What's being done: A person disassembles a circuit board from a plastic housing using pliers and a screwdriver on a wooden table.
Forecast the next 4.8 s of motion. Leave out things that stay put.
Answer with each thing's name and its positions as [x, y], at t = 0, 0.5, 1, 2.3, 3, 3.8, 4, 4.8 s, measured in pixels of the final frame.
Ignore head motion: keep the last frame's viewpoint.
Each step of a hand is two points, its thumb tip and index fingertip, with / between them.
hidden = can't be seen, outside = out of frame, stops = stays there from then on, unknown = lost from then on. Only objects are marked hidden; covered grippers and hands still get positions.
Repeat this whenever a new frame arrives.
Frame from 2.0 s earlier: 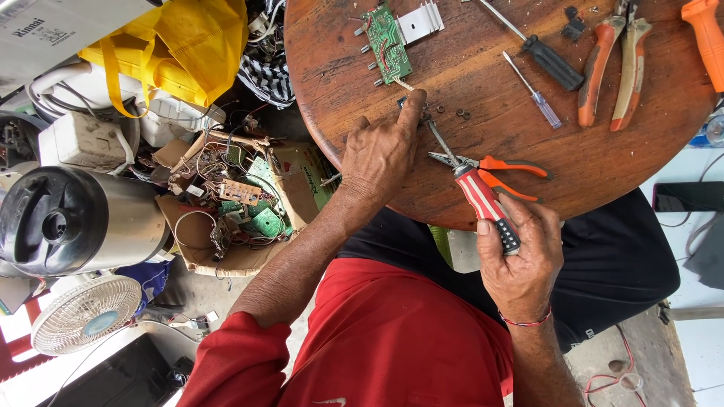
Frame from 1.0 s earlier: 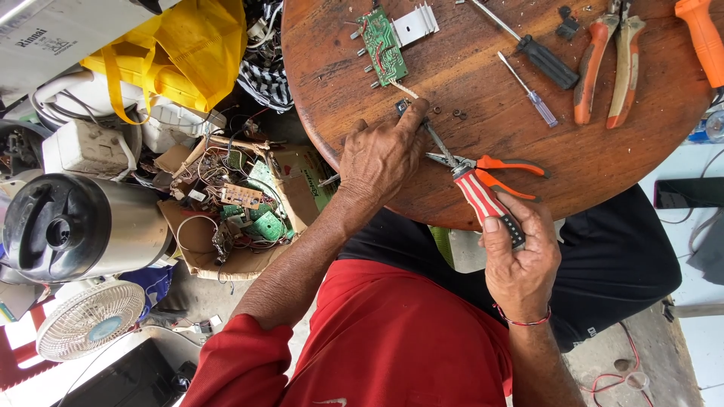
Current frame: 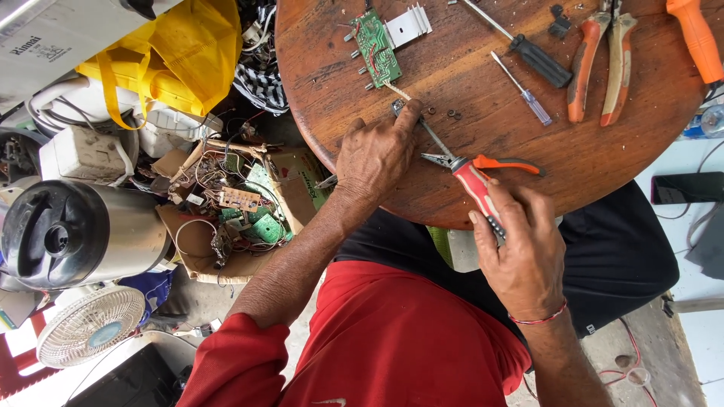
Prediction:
American flag pattern screwdriver: [474, 184] [476, 179] [476, 180] [472, 179] [519, 184] [505, 190] stops
left hand: [414, 127]/[416, 105] [410, 126]/[411, 106] [408, 125]/[411, 111] [408, 124]/[406, 113] [377, 129]/[382, 90] [415, 155]/[391, 133] [406, 161]/[386, 134] [402, 153]/[390, 136]
right hand: [474, 211]/[490, 180] [499, 210]/[517, 186] [481, 214]/[531, 178] [473, 213]/[512, 183] [542, 221]/[558, 191] [529, 224]/[530, 201] [530, 223]/[527, 200] [535, 227]/[523, 200]

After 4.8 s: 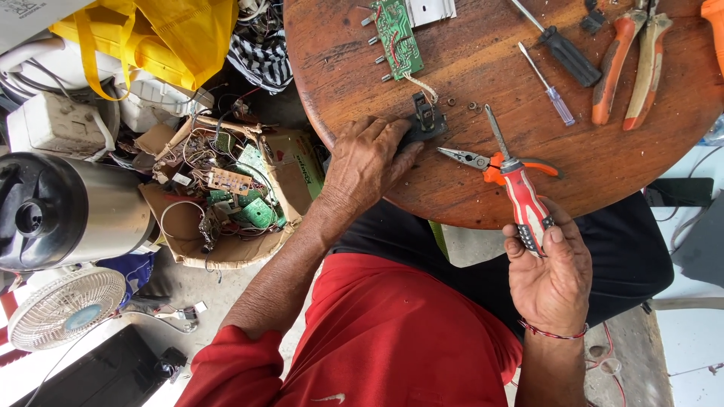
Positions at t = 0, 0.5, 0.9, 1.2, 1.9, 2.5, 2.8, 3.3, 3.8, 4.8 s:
American flag pattern screwdriver: [521, 192] [548, 175] [553, 109] stops
black plastic faceplate with holes: [394, 138] [395, 135] [388, 120] [388, 116] [388, 134] [372, 142] [371, 140] [375, 139] [388, 143] [388, 141]
left hand: [419, 146]/[407, 127] [419, 138]/[411, 111] [378, 126]/[394, 104] [382, 101]/[389, 90] [381, 100]/[391, 99] [360, 85]/[400, 98] [373, 105]/[402, 108] [374, 108]/[406, 110] [412, 132]/[426, 94] [417, 128]/[426, 115]
right hand: [555, 231]/[540, 202] [564, 223]/[576, 189] [558, 148]/[571, 114] [548, 152]/[564, 117] [546, 146]/[558, 131] [591, 125]/[598, 106] [580, 121]/[592, 101] [580, 111]/[593, 89] [408, 133]/[426, 89] [417, 108]/[418, 88]

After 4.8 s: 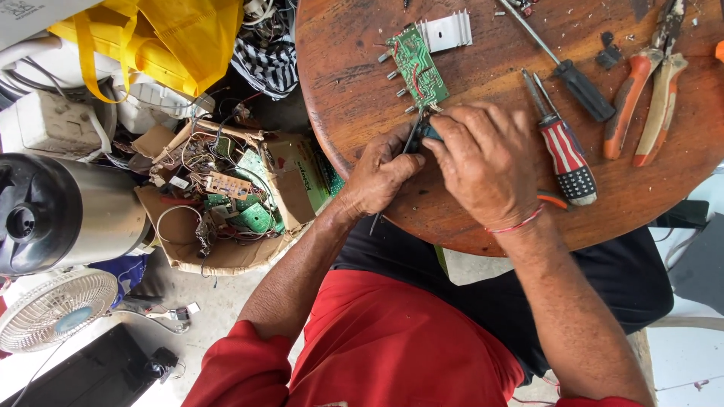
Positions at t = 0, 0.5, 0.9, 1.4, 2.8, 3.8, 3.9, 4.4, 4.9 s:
green circuit board with knob shafts and wired jack: [416, 68] [418, 67] [420, 69] [424, 68] [431, 70] [433, 66] [433, 65] [431, 65] [447, 72]
left hand: [427, 156]/[436, 143] [426, 158]/[437, 138] [430, 157]/[444, 131] [432, 156]/[446, 128] [429, 130]/[442, 141] [418, 135]/[427, 158] [418, 127]/[428, 154] [419, 129]/[430, 149] [396, 112]/[409, 150]
right hand: [428, 138]/[431, 119] [434, 137]/[438, 118] [437, 137]/[440, 121] [437, 136]/[447, 121] [440, 138]/[440, 118] [443, 136]/[446, 113] [439, 137]/[443, 115] [440, 140]/[449, 120] [483, 123]/[495, 107]

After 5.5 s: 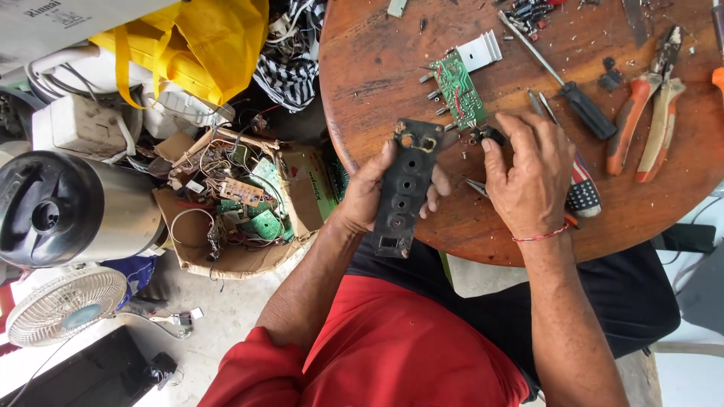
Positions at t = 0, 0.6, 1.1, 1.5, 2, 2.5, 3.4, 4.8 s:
black plastic faceplate with holes: [407, 187] [457, 168] [457, 172] [292, 179] [318, 204] hidden hidden hidden
green circuit board with knob shafts and wired jack: [457, 90] [457, 88] [457, 88] [457, 88] [457, 88] [457, 88] [456, 98] [465, 156]
left hand: [387, 141]/[441, 167] [428, 128]/[434, 121] [432, 165]/[440, 140] [288, 169]/[276, 152] [322, 197]/[315, 186] [277, 136]/[253, 113] [439, 111]/[462, 68] [444, 133]/[484, 165]
right hand: [487, 141]/[497, 116] [485, 233]/[489, 215] [508, 237]/[493, 215] [446, 234]/[450, 209] [438, 225]/[437, 212] [438, 221]/[436, 210] [443, 228]/[440, 213] [443, 230]/[440, 221]

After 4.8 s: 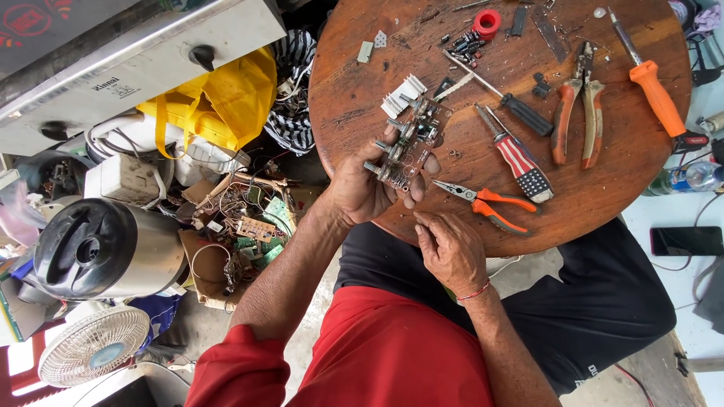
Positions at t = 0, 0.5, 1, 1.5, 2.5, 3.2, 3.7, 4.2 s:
green circuit board with knob shafts and wired jack: [409, 145] [410, 147] [406, 147] [407, 150] [413, 157] [413, 162] [413, 166] [408, 170]
left hand: [391, 129]/[428, 152] [383, 126]/[427, 156] [358, 110]/[424, 151] [376, 117]/[429, 148] [386, 134]/[421, 163] [392, 143]/[429, 168] [400, 185]/[414, 161] [401, 171]/[407, 163]

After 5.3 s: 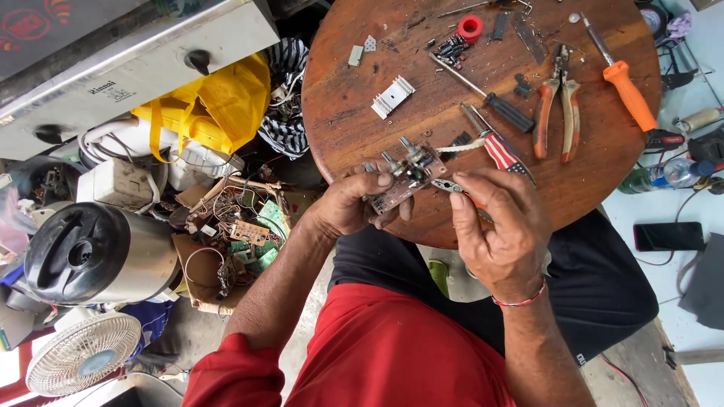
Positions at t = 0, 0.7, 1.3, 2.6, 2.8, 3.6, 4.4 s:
green circuit board with knob shafts and wired jack: [403, 179] [415, 190] [419, 193] [418, 200] [416, 201] [427, 197] [427, 196]
left hand: [389, 182]/[399, 172] [420, 208]/[430, 196] [421, 216]/[427, 211] [411, 217]/[434, 191] [411, 221]/[431, 192] [414, 215]/[432, 182] [418, 213]/[425, 174]
right hand: [457, 192]/[456, 173] [459, 180]/[450, 166] [473, 183]/[464, 182] [470, 192]/[454, 193] [461, 198]/[455, 193] [472, 197]/[478, 186] [482, 190]/[479, 182]

